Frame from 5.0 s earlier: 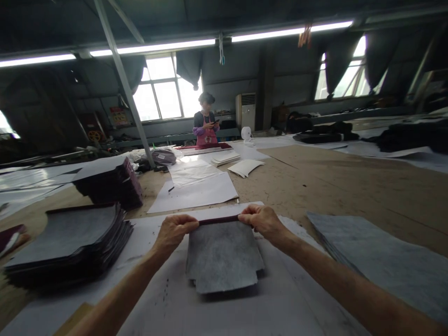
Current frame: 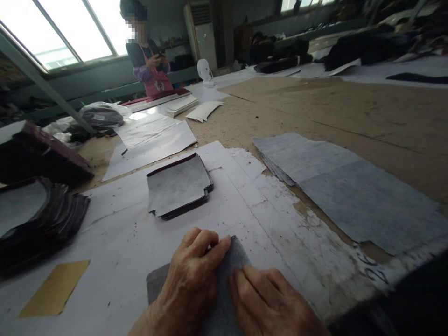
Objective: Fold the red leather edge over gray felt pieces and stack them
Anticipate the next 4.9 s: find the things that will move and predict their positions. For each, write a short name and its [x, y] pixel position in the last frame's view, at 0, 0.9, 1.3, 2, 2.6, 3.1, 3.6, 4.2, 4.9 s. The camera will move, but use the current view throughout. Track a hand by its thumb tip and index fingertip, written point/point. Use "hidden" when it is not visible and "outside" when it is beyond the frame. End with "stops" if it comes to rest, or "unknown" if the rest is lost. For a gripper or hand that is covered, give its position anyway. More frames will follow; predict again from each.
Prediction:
gray felt piece with red leather edge: [214, 303] [219, 305] [226, 305] [216, 312] [212, 316] [195, 318] [185, 320] [184, 325] [177, 326]
left hand: [213, 249]/[234, 240] [225, 257]/[237, 243] [221, 255]/[236, 242] [194, 264]/[213, 251] [199, 267]/[214, 254] [166, 279]/[186, 264] [169, 282]/[187, 268] [149, 292]/[170, 274] outside/[161, 311]
right hand: [248, 297]/[231, 289] [261, 284]/[235, 273] [259, 257]/[233, 244] [252, 263]/[229, 250] [243, 235]/[227, 235] [220, 264]/[207, 253] [195, 277]/[188, 269] [189, 281]/[178, 271] [179, 279]/[155, 276]

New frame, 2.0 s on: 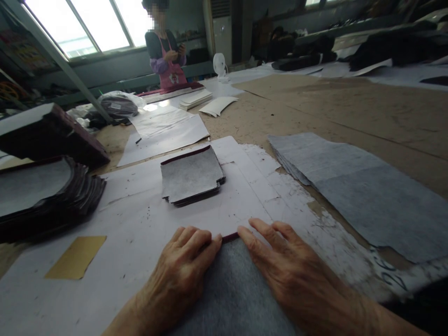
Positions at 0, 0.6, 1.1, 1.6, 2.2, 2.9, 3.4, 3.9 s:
gray felt piece with red leather edge: [227, 294] [224, 297] [207, 297] [197, 298] [196, 302] [191, 302] stops
left hand: [207, 249]/[226, 239] [212, 252]/[226, 243] [180, 259]/[200, 248] [183, 262]/[200, 252] [163, 269]/[184, 256] [160, 310]/[175, 287] [156, 316]/[173, 286] [157, 315]/[171, 286]
right hand: [265, 254]/[241, 240] [258, 226]/[241, 225] [234, 251]/[219, 241] [209, 260]/[200, 253] [203, 264]/[191, 254] [192, 260]/[170, 256] [198, 261]/[169, 257] [195, 258]/[165, 257]

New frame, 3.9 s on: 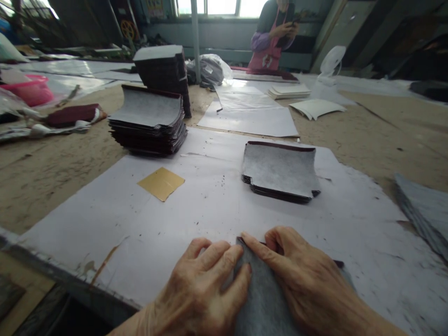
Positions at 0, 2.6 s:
gray felt piece with red leather edge: [274, 303] [342, 226]
left hand: [236, 287]/[250, 269] [289, 167]/[269, 181]
right hand: [277, 259]/[244, 236] [444, 195]/[424, 209]

